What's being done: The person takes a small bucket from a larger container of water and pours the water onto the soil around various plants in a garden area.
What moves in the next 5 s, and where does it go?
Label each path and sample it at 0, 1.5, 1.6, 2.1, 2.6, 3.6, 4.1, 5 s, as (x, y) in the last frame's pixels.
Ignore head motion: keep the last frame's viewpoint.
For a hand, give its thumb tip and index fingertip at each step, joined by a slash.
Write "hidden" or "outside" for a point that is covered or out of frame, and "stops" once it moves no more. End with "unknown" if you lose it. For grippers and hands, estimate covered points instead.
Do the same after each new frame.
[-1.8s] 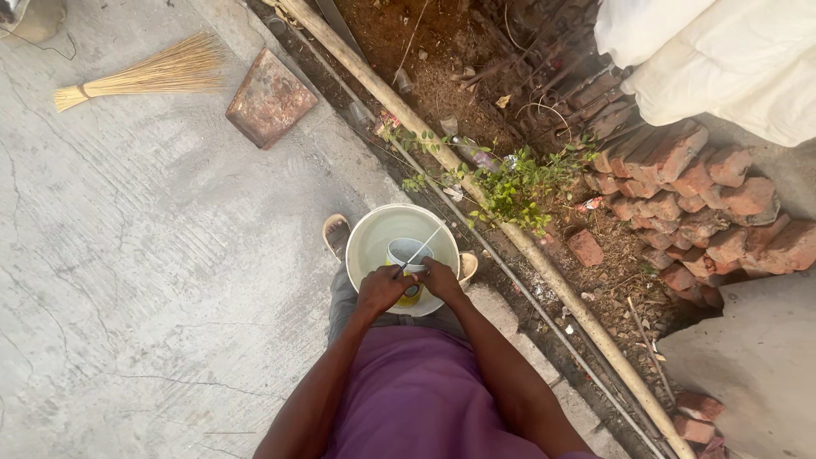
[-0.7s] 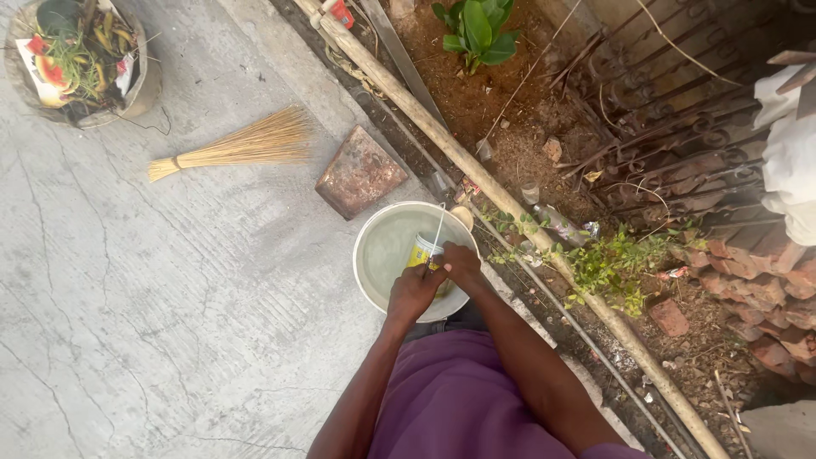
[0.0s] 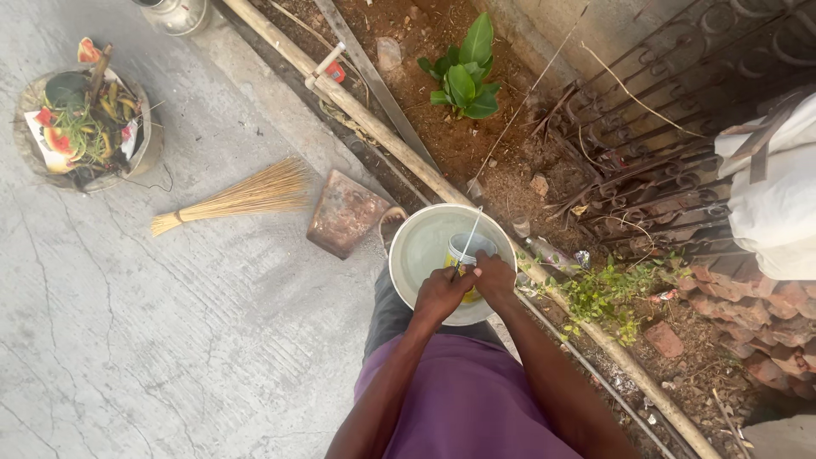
large white bucket: (451, 263) (340, 98) (342, 102) (343, 97) (334, 82) (340, 78) stops
small yellow bucket: (468, 259) (362, 152) (364, 150) (372, 138) (374, 108) (494, 72) (494, 103) (494, 106)
left hand: (478, 270)/(458, 293) (355, 119)/(323, 123) (351, 124)/(317, 128) (347, 127)/(317, 127) (349, 103)/(322, 109) (351, 92)/(327, 103) stops
right hand: (463, 266)/(480, 260) (359, 151)/(373, 153) (360, 149)/(376, 152) (363, 144)/(380, 149) (367, 139)/(378, 136) (487, 86)/(507, 82) (485, 108)/(506, 106) (482, 106)/(504, 108)

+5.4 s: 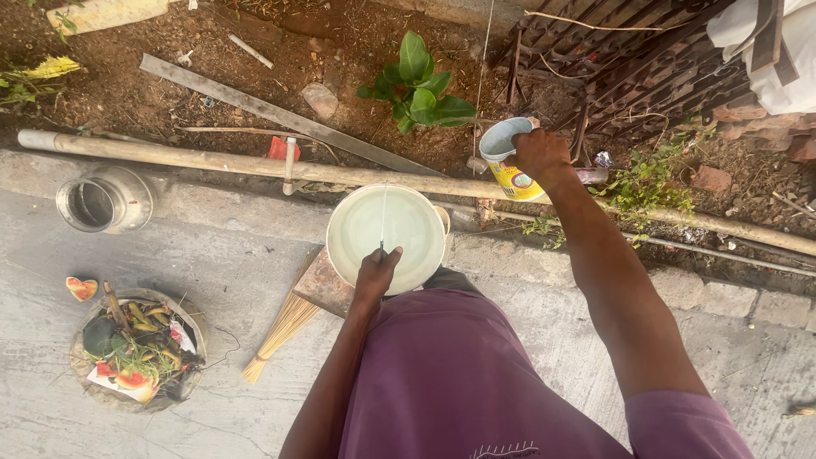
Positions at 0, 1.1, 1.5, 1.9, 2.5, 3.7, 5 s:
large white bucket: (385, 238) (376, 241) (372, 242) (370, 240) (372, 244) (366, 245) (369, 231)
small yellow bucket: (513, 158) (471, 125) (472, 122) (488, 127) (498, 145) (488, 131) (404, 233)
left hand: (400, 249)/(387, 269) (392, 249)/(382, 273) (387, 249)/(378, 272) (385, 249)/(377, 272) (386, 253)/(377, 275) (382, 253)/(373, 276) (378, 242)/(366, 264)
right hand: (504, 166)/(519, 147) (459, 132)/(477, 108) (457, 128)/(480, 104) (473, 133)/(496, 108) (481, 147)/(508, 127) (447, 143)/(467, 117) (422, 267)/(423, 254)

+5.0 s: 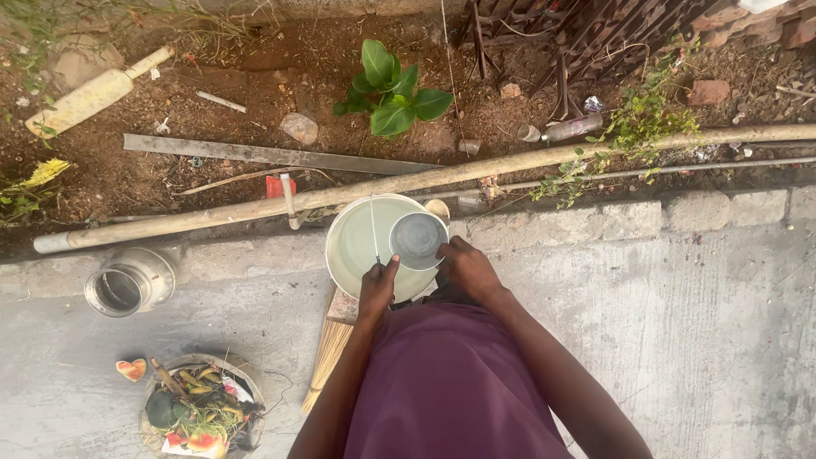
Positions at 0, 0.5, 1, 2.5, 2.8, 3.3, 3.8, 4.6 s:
large white bucket: (384, 247) (387, 254) (386, 272) (88, 435) (38, 448) outside outside outside
small yellow bucket: (418, 240) (403, 262) (398, 252) (143, 358) (113, 371) outside outside outside
left hand: (395, 257)/(390, 280) (408, 263)/(408, 284) (418, 276)/(419, 291) (61, 420)/(121, 405) (8, 435)/(68, 426) outside outside outside
right hand: (444, 268)/(442, 255) (436, 272)/(431, 262) (415, 258)/(417, 245) (155, 348)/(152, 338) (119, 363)/(116, 350) (10, 381)/(12, 363) outside outside

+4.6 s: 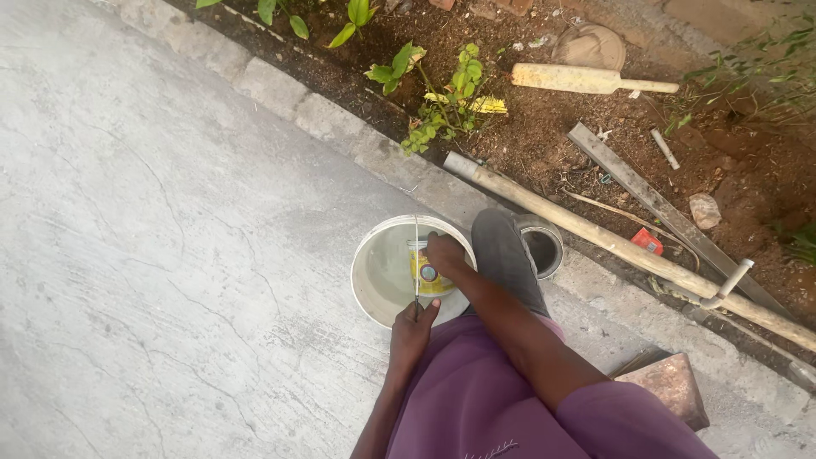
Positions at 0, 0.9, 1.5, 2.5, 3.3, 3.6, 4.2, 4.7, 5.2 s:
large white bucket: (412, 270) (433, 151) (435, 101) (430, 98) (425, 96) stops
small yellow bucket: (431, 265) (451, 158) (529, 98) (564, 92) (571, 101) (577, 105) (593, 88) (600, 90) (602, 112)
left hand: (436, 302)/(421, 327) (448, 175)/(434, 211) (454, 118)/(435, 159) (447, 123)/(426, 150) (442, 120)/(422, 146) stops
right hand: (420, 254)/(433, 247) (475, 189)/(480, 177) (554, 139)/(558, 123) (562, 110)/(574, 97) (567, 118)/(578, 107) (574, 121)/(586, 108) (585, 101)/(601, 84) (591, 101)/(609, 86) (586, 123)/(601, 107)

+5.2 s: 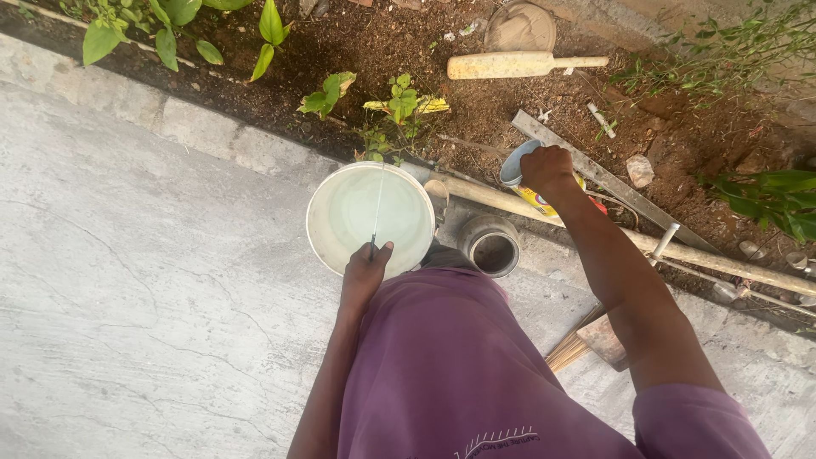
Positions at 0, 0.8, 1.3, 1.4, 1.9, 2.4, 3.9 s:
small yellow bucket: (535, 176) (546, 177) (463, 163) (439, 193) (378, 234) (389, 233) (509, 151)
left hand: (389, 245)/(376, 269) (388, 248)/(375, 273) (382, 239)/(383, 268) (379, 239)/(386, 264) (389, 257)/(391, 276) (394, 262)/(390, 284) (380, 241)/(382, 268)
right hand: (522, 188)/(534, 169) (510, 191)/(518, 175) (482, 203)/(489, 191) (465, 233)/(467, 219) (394, 249)/(395, 238) (392, 226)/(402, 217) (509, 168)/(521, 147)

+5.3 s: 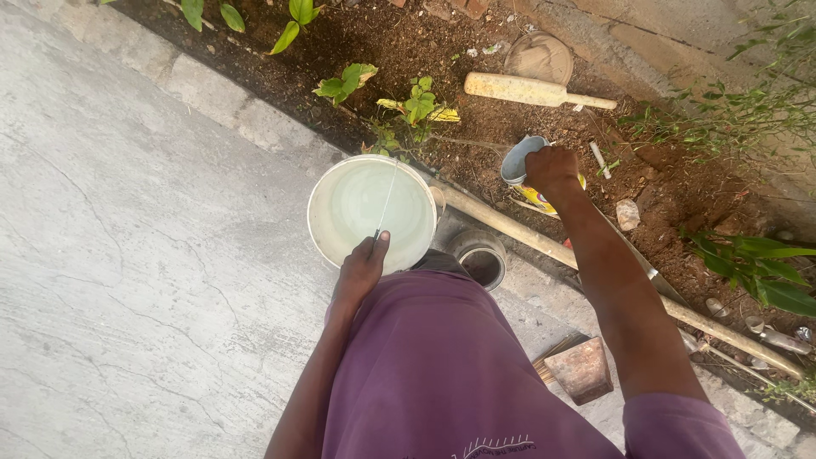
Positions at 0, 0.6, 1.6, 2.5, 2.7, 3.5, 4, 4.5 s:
large white bucket: (371, 214) (373, 216) (376, 224) (377, 223) (365, 218) (399, 203) (420, 200) (375, 189)
small yellow bucket: (535, 173) (555, 172) (501, 166) (454, 181) (446, 171) (494, 191) (517, 194) (474, 136)
left hand: (385, 232)/(379, 260) (388, 234)/(379, 262) (391, 244)/(384, 270) (395, 244)/(387, 273) (365, 233)/(357, 262) (352, 190)/(332, 195) (365, 213)/(369, 202) (319, 232)/(314, 219)
right hand: (524, 188)/(538, 169) (535, 187)/(546, 169) (501, 189)/(516, 176) (430, 216)/(449, 202) (420, 213)/(441, 195) (437, 227)/(470, 214) (470, 229)/(494, 217) (444, 190)/(458, 162)

